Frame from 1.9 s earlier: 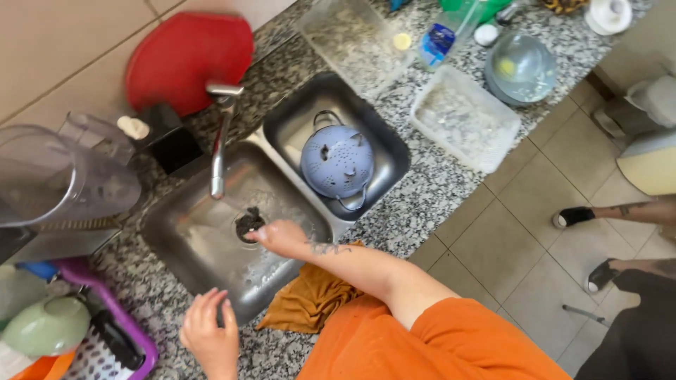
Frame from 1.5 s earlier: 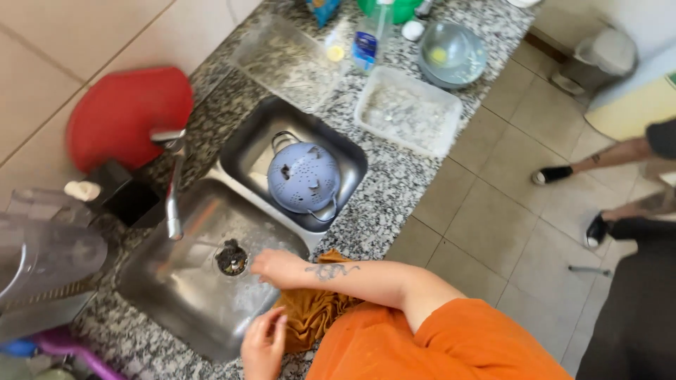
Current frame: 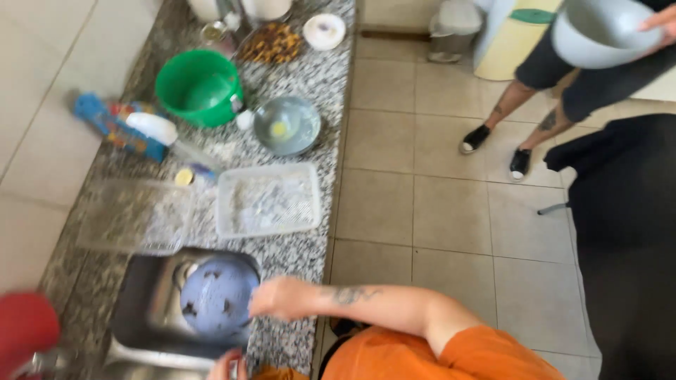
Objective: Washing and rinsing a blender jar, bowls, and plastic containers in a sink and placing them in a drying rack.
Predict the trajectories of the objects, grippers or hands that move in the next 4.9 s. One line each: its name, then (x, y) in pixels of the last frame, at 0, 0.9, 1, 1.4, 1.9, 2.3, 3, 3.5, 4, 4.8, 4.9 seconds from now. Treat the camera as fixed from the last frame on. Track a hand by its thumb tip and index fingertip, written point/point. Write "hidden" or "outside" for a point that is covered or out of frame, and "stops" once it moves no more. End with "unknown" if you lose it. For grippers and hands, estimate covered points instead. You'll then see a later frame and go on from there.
grey-blue ceramic bowl: (287, 125) (288, 115) (287, 123) (214, 302) outside outside outside stops
small clear glass bowl: (281, 127) (281, 121) (281, 133) (216, 309) outside outside outside outside outside outside outside
left hand: (242, 350)/(238, 342) (254, 270)/(251, 268) (249, 271)/(246, 268) (192, 368)/(186, 370) outside outside outside outside outside outside outside
right hand: (262, 304)/(248, 314) (306, 103)/(302, 92) (307, 101)/(300, 88) (241, 256)/(226, 254) outside outside/(204, 379) outside outside outside outside outside

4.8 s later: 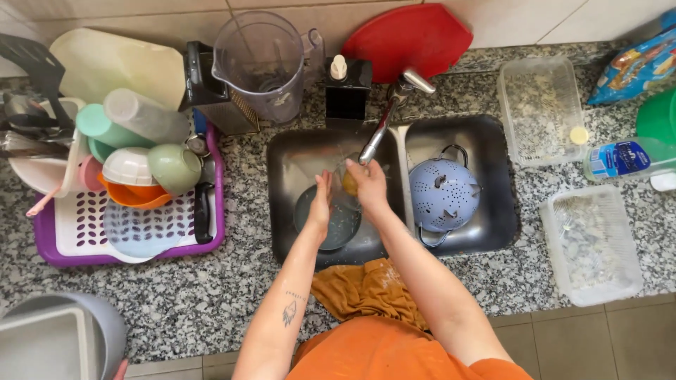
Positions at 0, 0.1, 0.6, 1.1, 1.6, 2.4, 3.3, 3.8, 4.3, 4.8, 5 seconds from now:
yellow sponge: (350, 182) (352, 188) (342, 172) hidden hidden hidden hidden (358, 191) (351, 161) (354, 185) (375, 190)
small clear glass bowl: (348, 183) (343, 185) (345, 175) (347, 176) (346, 174) (349, 168) (347, 176) (344, 178) (349, 173) (354, 182) (360, 187)
left hand: (314, 173)/(327, 172) (312, 173)/(334, 179) (316, 162)/(332, 179) (336, 164)/(341, 182) (334, 152)/(339, 177) (330, 150)/(335, 172) (331, 151)/(338, 170) (339, 199)/(325, 154) (345, 202)/(329, 160) (342, 162)/(345, 160) (342, 163)/(348, 171)
right hand: (345, 163)/(353, 166) (345, 161)/(352, 167) (338, 183)/(339, 178) (342, 158)/(341, 168) (349, 162)/(356, 171) (368, 143)/(361, 165) (344, 155)/(356, 177) (356, 190)/(353, 181) (356, 181)/(353, 176) (358, 171)/(359, 174) (388, 156)/(377, 162)

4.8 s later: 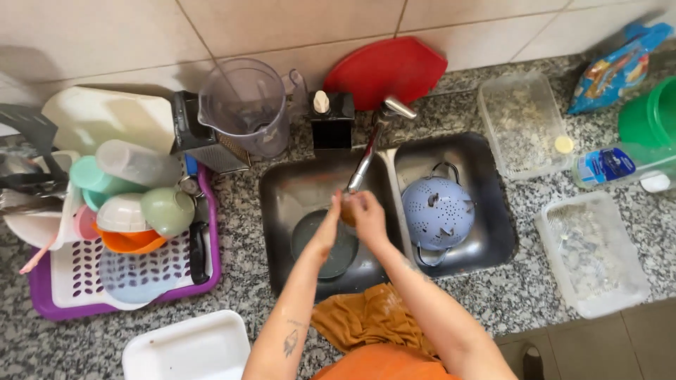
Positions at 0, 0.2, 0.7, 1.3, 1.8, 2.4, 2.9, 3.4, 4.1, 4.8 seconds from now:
yellow sponge: (348, 211) (368, 214) (368, 230) (360, 223) (352, 216) (322, 236) (340, 202) (338, 191) (307, 195) (327, 186)
grey-blue ceramic bowl: (324, 244) (324, 244) (324, 244) (324, 244) (324, 244) (323, 243) (339, 226) (346, 221) (348, 224) (336, 227)
small clear glass bowl: (348, 208) (355, 211) (317, 210) (152, 214) (172, 213) stops
left hand: (333, 191)/(337, 186) (334, 190)/(342, 196) (305, 220)/(304, 214) (140, 235)/(141, 231) (151, 235)/(143, 234) (299, 244)/(282, 224) (334, 247)/(312, 221) (332, 240)/(305, 210) (321, 245)/(306, 210) (306, 240)/(297, 200)
right hand: (350, 197)/(352, 199) (378, 180)/(368, 186) (358, 239)/(362, 226) (356, 253)/(364, 264) (337, 225)/(344, 206) (332, 250)/(329, 239) (336, 211)/(341, 204) (335, 202)/(338, 191) (316, 219)/(305, 196) (325, 193)/(329, 182)

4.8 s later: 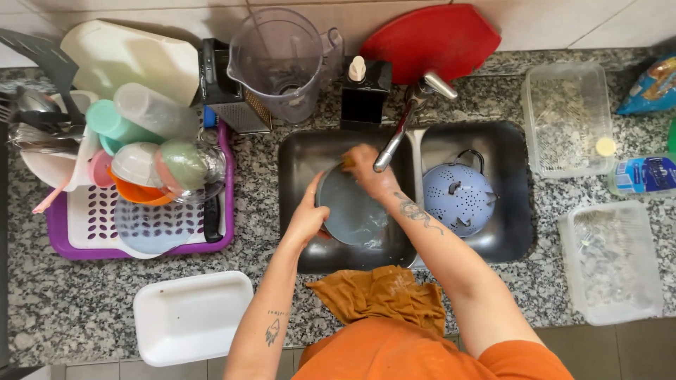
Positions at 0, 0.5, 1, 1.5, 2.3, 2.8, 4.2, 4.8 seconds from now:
yellow sponge: (350, 161) (350, 168) (358, 181) (364, 174) (374, 162) (368, 167) hidden hidden
grey-blue ceramic bowl: (356, 205) (350, 192) (342, 197) (338, 186) (344, 195) (350, 201) (367, 186) (353, 184)
left hand: (326, 215)/(320, 173) (336, 216)/(311, 177) (329, 224)/(309, 172) (322, 189)/(302, 169) (300, 178)/(310, 181) (323, 181)/(336, 202) (357, 164)/(343, 148) (353, 211)/(336, 184)
right hand: (347, 168)/(352, 158) (345, 172)/(350, 161) (361, 185)/(357, 185) (329, 214)/(333, 209) (384, 164)/(388, 160) (364, 155)/(369, 157) (392, 180)/(390, 172) (383, 174)/(380, 168)

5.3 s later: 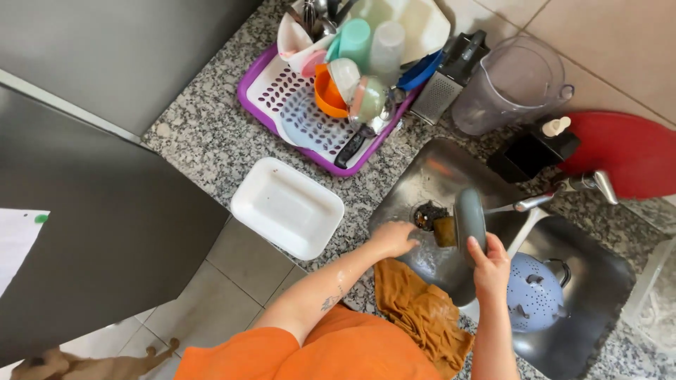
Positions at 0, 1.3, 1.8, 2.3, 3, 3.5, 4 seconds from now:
grey-blue ceramic bowl: (470, 224) (394, 206) (313, 154) (316, 126) (314, 113) (325, 115) (325, 115)
orange plastic bowl: (328, 95) (328, 95) (338, 89) (335, 74) (331, 81) stops
left hand: (421, 244)/(418, 232) (344, 137)/(350, 131) (331, 88)/(331, 85) (324, 83)/(332, 58) (303, 130)/(312, 105) (269, 122)/(269, 112) (265, 146)/(262, 141)
right hand: (474, 240)/(478, 236) (400, 219)/(401, 217) (310, 138)/(323, 151) (306, 97)/(328, 126) (308, 120)/(330, 121) (348, 199)/(353, 208) (344, 232)/(351, 233)

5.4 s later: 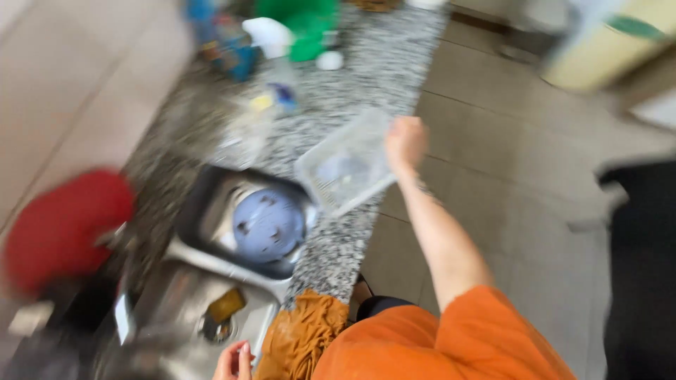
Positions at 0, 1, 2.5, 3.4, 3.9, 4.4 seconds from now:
clear rectangular plastic container: (346, 164) (230, 278) outside (101, 379) outside (160, 338)
clear slotted plastic tray: (346, 164) hidden hidden (323, 196) stops
left hand: (245, 344)/(246, 341) (230, 298)/(227, 289) outside outside outside (150, 333)/(130, 346)
right hand: (400, 132)/(395, 132) (289, 212)/(290, 203) (212, 302)/(203, 287) (207, 282)/(199, 269) (185, 298)/(191, 301) (212, 258)/(212, 258)

